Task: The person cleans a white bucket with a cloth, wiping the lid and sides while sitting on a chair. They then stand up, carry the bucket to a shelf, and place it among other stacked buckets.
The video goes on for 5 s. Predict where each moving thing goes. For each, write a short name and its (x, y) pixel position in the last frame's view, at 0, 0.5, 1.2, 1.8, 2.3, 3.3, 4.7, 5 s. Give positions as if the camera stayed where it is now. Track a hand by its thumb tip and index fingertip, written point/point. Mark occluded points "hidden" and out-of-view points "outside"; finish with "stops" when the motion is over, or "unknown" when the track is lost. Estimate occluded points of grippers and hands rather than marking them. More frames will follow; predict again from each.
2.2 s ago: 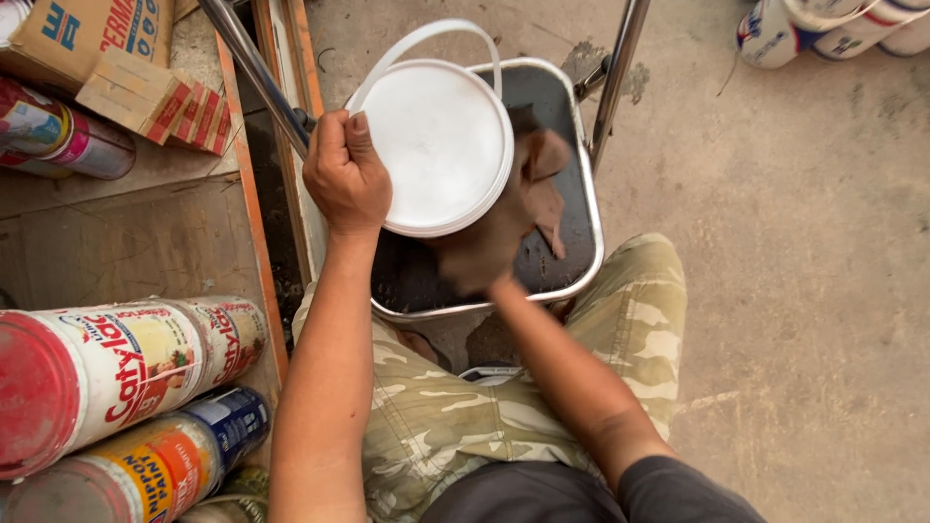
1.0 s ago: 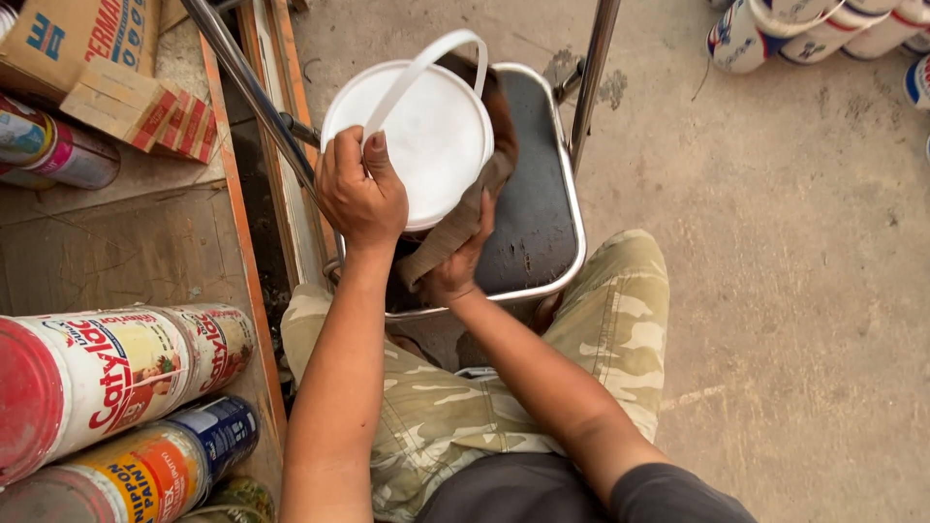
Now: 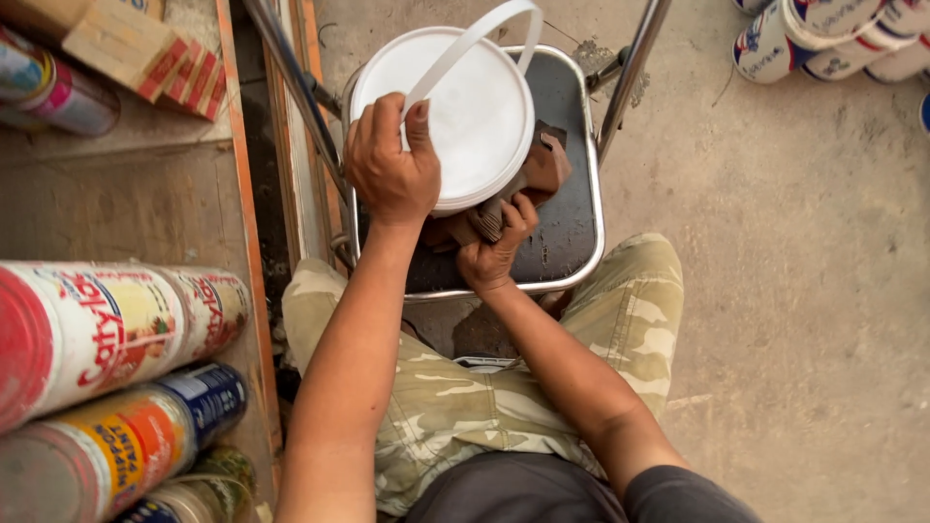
white lidded paint bucket: (446, 121) (433, 115) (433, 125) (432, 117) (431, 124) (448, 120) (464, 128) (459, 125)
brown cloth: (511, 196) (531, 198) (450, 241) (523, 184) (492, 221) (469, 218) (406, 243) (431, 243)
left hand: (423, 112)/(409, 111) (401, 94)/(397, 101) (390, 104)/(388, 103) (397, 107)/(393, 108) (401, 105)/(394, 107) (398, 98)/(395, 100) (405, 98)/(405, 105) (402, 103)/(400, 110)
right hand: (478, 237)/(496, 208) (467, 238)/(449, 221) (415, 237)/(405, 225) (465, 235)/(442, 230) (436, 246)/(408, 222) (506, 201)/(518, 190) (420, 239)/(422, 247) (449, 225)/(453, 237)

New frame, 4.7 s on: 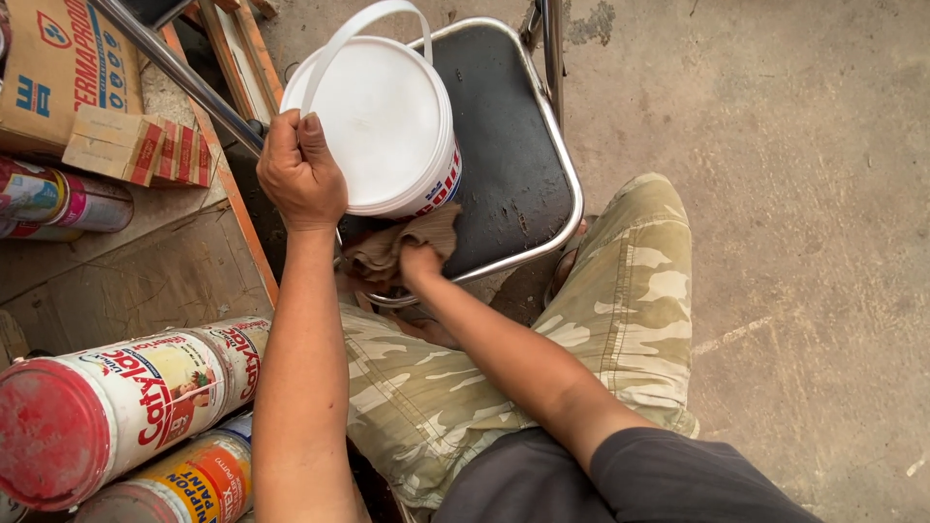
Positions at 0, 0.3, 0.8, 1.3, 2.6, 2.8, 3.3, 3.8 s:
white lidded paint bucket: (373, 128) (366, 127) (369, 128) (371, 128) (367, 120) (367, 125) (358, 126) (350, 130)
brown cloth: (395, 248) (408, 243) (466, 175) (454, 204) (451, 221) (450, 237) (482, 181) (455, 88)
left hand: (303, 118)/(312, 124) (299, 124)/(308, 130) (301, 118)/(309, 126) (306, 120)/(315, 126) (304, 120)/(313, 124) (305, 120)/(311, 125) (302, 118)/(307, 119) (325, 166)/(265, 161)
right hand: (405, 241)/(413, 248) (417, 221)/(430, 231) (456, 136)/(457, 125) (419, 193)/(457, 150) (394, 211)/(457, 178) (377, 228)/(402, 196) (465, 157)/(456, 155) (477, 86)/(474, 93)

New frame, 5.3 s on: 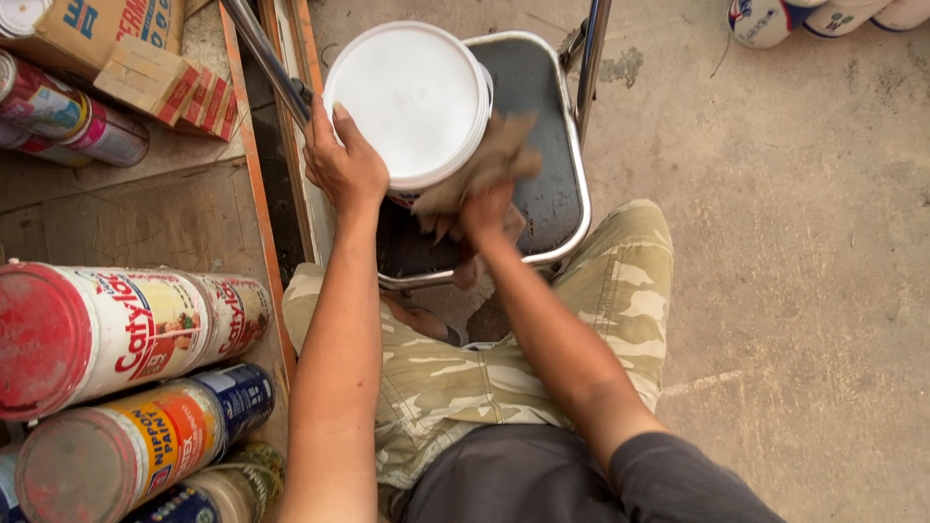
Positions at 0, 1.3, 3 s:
brown cloth: (477, 177) (487, 210) (497, 127)
right hand: (456, 204)/(460, 200) (484, 162)/(487, 141) (493, 96)/(487, 99)

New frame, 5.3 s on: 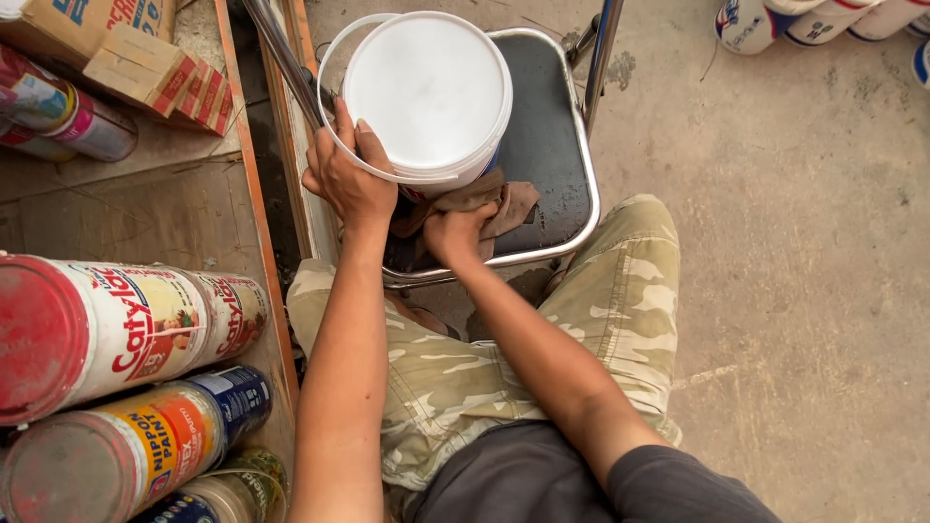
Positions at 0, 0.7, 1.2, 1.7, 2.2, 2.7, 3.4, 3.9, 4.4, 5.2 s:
white lidded paint bucket: (427, 100) (427, 95) (427, 94) (427, 93) (430, 87) (428, 102) (432, 86) (431, 85) (426, 87) (418, 84)
brown cloth: (477, 203) (492, 190) (498, 186) (512, 94) (501, 194) (510, 90) (468, 201) (502, 109) (504, 85) (497, 153)
left hand: (362, 127)/(339, 101) (356, 124)/(336, 94) (357, 123)/(336, 97) (356, 123)/(337, 97) (362, 121)/(338, 99) (411, 154)/(361, 147) (406, 168)/(351, 117) (399, 143)/(365, 107) (390, 141)/(361, 108) (378, 135)/(360, 117)
right hand: (477, 211)/(463, 215) (471, 182)/(482, 185) (459, 177)/(492, 149) (505, 101)/(508, 104) (462, 206)/(465, 207) (520, 81)/(516, 83) (462, 191)/(464, 195) (502, 127)/(490, 140) (458, 70)/(461, 75) (468, 163)/(483, 156)

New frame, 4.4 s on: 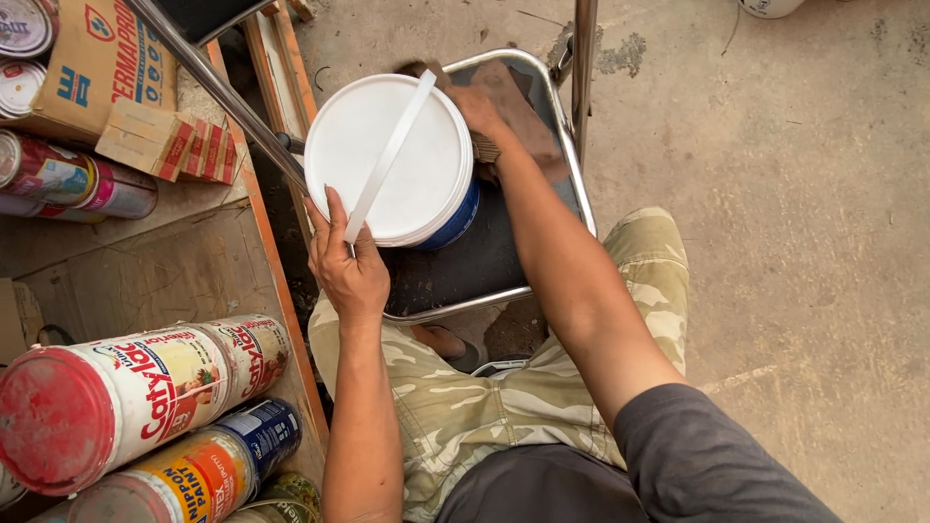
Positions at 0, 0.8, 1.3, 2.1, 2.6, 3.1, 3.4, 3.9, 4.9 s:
white lidded paint bucket: (392, 161) (389, 152) (395, 151) (383, 155) (384, 161) (379, 169) (374, 167) (373, 146) (376, 153)
brown cloth: (494, 113) (482, 201) (482, 208) (464, 195) (460, 198) (478, 146) (446, 196) (393, 206) (402, 210)
left hand: (361, 221)/(330, 191) (352, 211)/(334, 194) (342, 202)/(327, 190) (318, 187)/(308, 172) (317, 186)/(304, 173) (313, 198)/(309, 180) (317, 191)/(315, 181) (292, 191)/(299, 187) (319, 184)/(302, 191)
right hand: (445, 105)/(449, 109) (453, 215)/(467, 205) (449, 221)/(447, 227) (448, 197)/(455, 178) (445, 199)/(445, 180) (463, 160)/(466, 142) (429, 220)/(435, 193) (330, 238)/(328, 225) (338, 244)/(339, 230)

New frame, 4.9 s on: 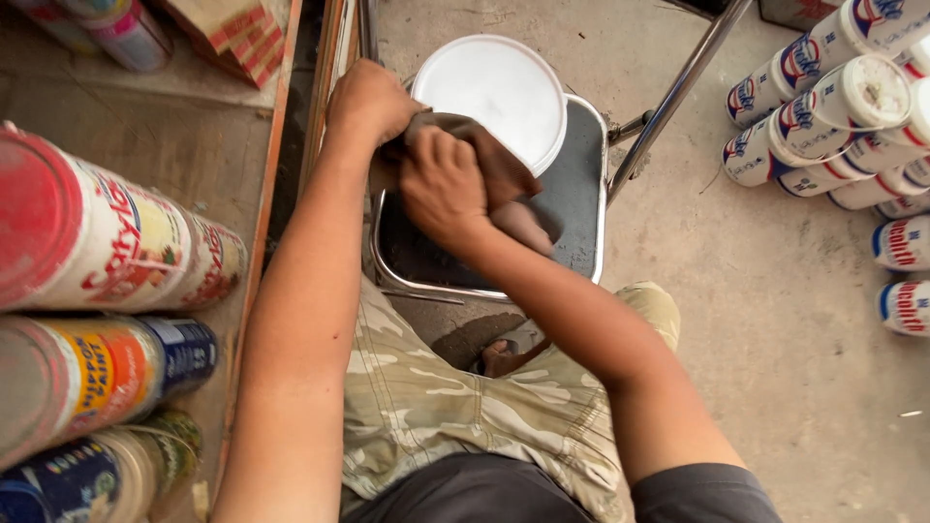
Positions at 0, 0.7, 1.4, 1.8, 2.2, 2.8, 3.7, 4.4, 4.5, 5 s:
white lidded paint bucket: (490, 109) (481, 117) (481, 117) (483, 109) (484, 116) (482, 114) (491, 119) (490, 105) (486, 101) (470, 144)
brown cloth: (491, 167) (561, 140) (551, 147) (530, 179) (534, 182) (467, 248) (536, 174) (578, 28) outside (402, 6)
left hand: (424, 110)/(404, 109) (427, 103)/(410, 95) (413, 100)/(405, 95) (412, 100)/(405, 89) (413, 103)/(406, 88) (416, 95)/(378, 84) (423, 80)/(413, 70) (434, 76)/(426, 61) (429, 80)/(422, 61) (391, 116)/(385, 81)
right hand: (418, 170)/(423, 159) (552, 155)/(566, 115) (567, 113)/(561, 134) (531, 176)/(549, 166) (543, 175)/(550, 161) (484, 232)/(490, 251) (551, 165)/(551, 165) (564, 45)/(575, 55) (554, 23)/(563, 27) (395, 77)/(383, 59)

